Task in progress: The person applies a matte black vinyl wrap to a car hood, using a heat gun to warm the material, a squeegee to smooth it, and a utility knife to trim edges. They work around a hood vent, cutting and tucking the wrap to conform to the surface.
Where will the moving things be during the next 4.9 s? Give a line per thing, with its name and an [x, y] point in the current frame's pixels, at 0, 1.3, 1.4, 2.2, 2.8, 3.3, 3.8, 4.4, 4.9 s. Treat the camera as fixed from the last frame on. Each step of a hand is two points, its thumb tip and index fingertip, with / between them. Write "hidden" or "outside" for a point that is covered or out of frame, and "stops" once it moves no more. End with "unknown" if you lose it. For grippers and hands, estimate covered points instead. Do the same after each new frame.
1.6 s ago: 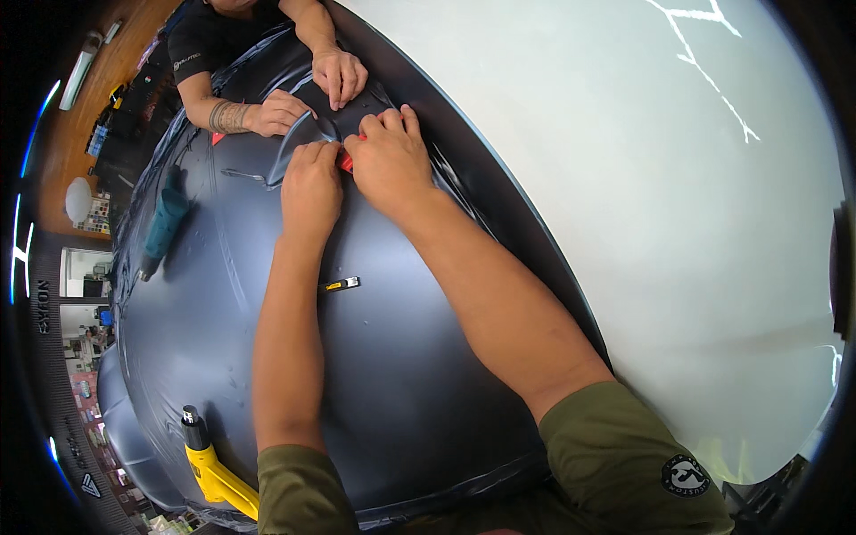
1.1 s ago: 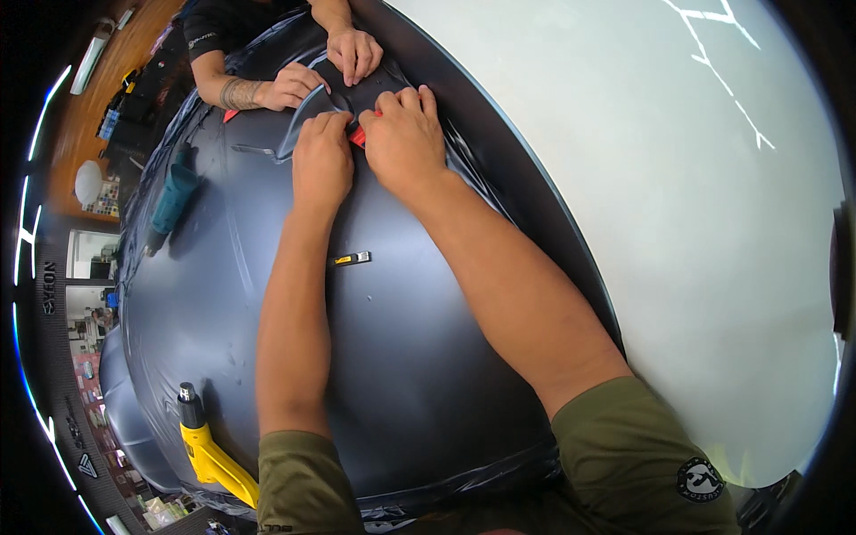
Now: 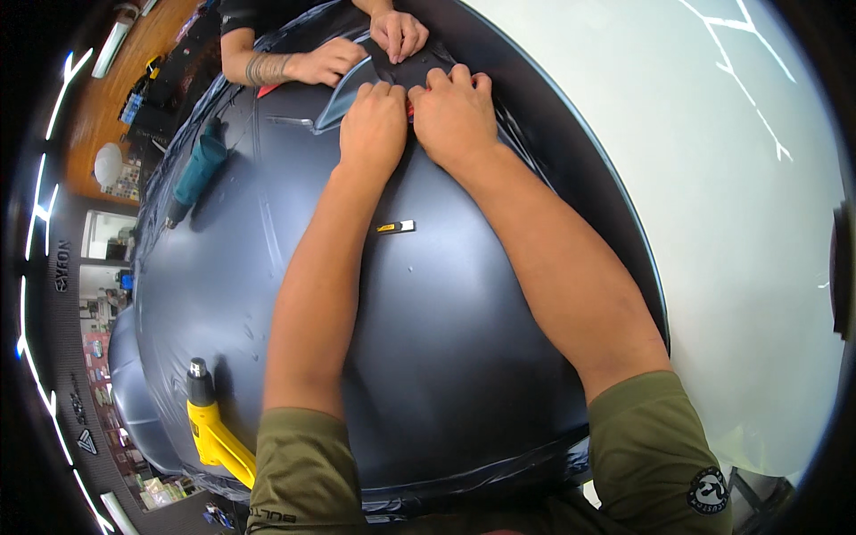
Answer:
red squeegee with blue felt edge: [411, 112] [396, 113] [394, 113] [394, 115] [458, 85] [374, 165] [400, 155] stops
left hand: [391, 108]/[394, 101] [372, 107]/[374, 99] [372, 110]/[377, 98] [382, 118]/[391, 100] [386, 107]/[390, 86] [292, 165]/[287, 148] [282, 178]/[274, 163] [289, 173]/[278, 158] [291, 175]/[277, 158]
right hand: [419, 104]/[423, 101] [408, 106]/[411, 103] [409, 104]/[412, 101] [409, 103]/[412, 98] [411, 103]/[414, 100] [374, 140]/[374, 131] [405, 95]/[405, 89] [409, 97]/[410, 93] [410, 92]/[417, 89]

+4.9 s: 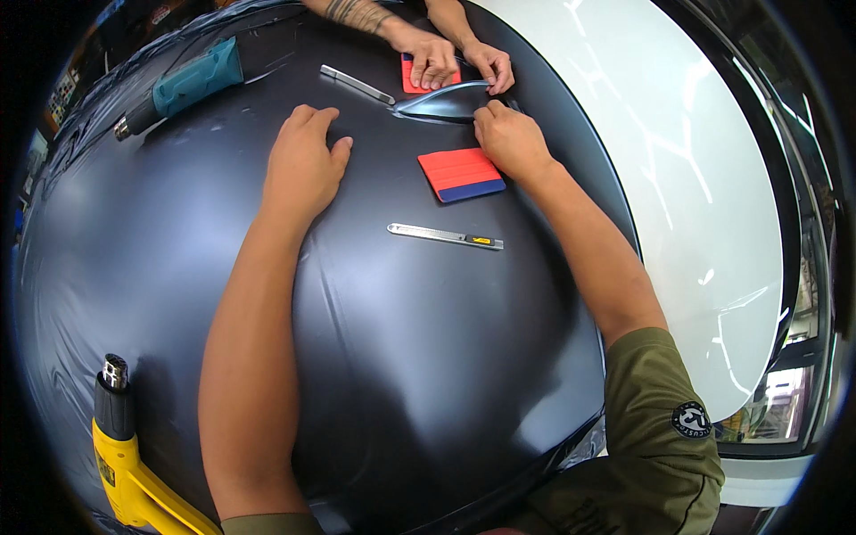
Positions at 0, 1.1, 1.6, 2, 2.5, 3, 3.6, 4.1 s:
red squeegee with blue felt edge: [461, 175] [475, 148] [480, 130] [472, 131] [477, 130] [489, 134] [492, 154] [482, 151]
left hand: [342, 138]/[332, 112] [333, 138]/[326, 117] [336, 138]/[328, 118] [340, 139]/[331, 121] [340, 142]/[332, 125] [344, 143]/[336, 125] [336, 143]/[329, 126] [323, 145]/[316, 129]
right hand: [481, 124]/[485, 125] [493, 181]/[483, 162] [498, 137]/[484, 126] [495, 140]/[484, 127] [493, 135]/[489, 130] [504, 137]/[498, 129] [504, 135]/[496, 146] [499, 132]/[490, 146]

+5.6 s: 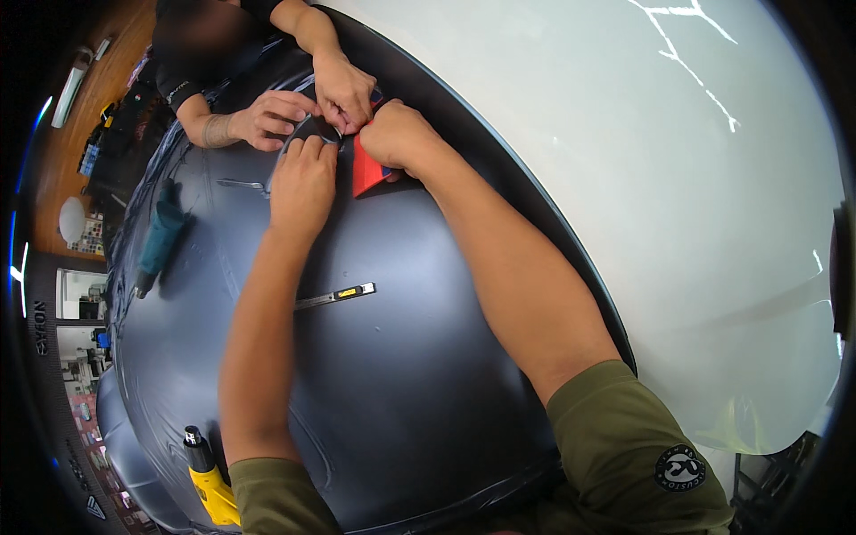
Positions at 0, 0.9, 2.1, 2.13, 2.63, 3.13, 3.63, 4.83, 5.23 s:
red squeegee with blue felt edge: [369, 169] [355, 178] [355, 175] [356, 175] [357, 175] [355, 177] [351, 181] [383, 141] [378, 136]
left hand: [331, 157]/[329, 154] [323, 165]/[321, 162] [322, 164]/[320, 158] [323, 164]/[320, 158] [327, 159]/[322, 157] [325, 158]/[321, 156] [330, 155]/[327, 153] [254, 221]/[244, 210] [254, 223]/[243, 212]
right hand: [359, 131]/[385, 139] [358, 133]/[370, 143] [356, 137]/[366, 144] [358, 134]/[366, 145] [363, 144]/[368, 149] [360, 144]/[365, 150] [355, 149]/[363, 156] [370, 127]/[380, 122] [369, 117]/[374, 125]

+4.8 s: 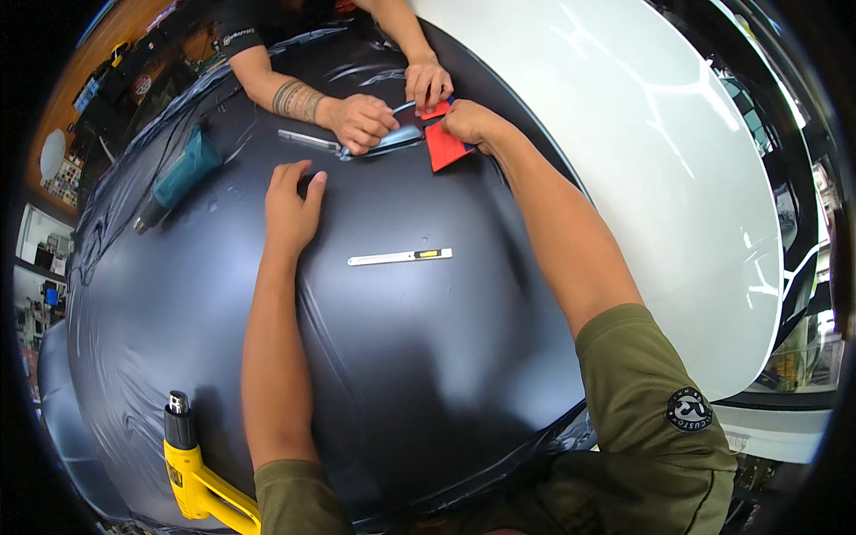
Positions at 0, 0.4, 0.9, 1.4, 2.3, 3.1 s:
red squeegee with blue felt edge: [447, 144] [440, 140] [452, 139] [423, 148] [384, 157] [369, 157]
right hand: [443, 130]/[446, 129] [439, 122]/[437, 130] [456, 120]/[468, 114] [440, 151]/[433, 146] [398, 161]/[398, 157] [380, 163]/[383, 157]

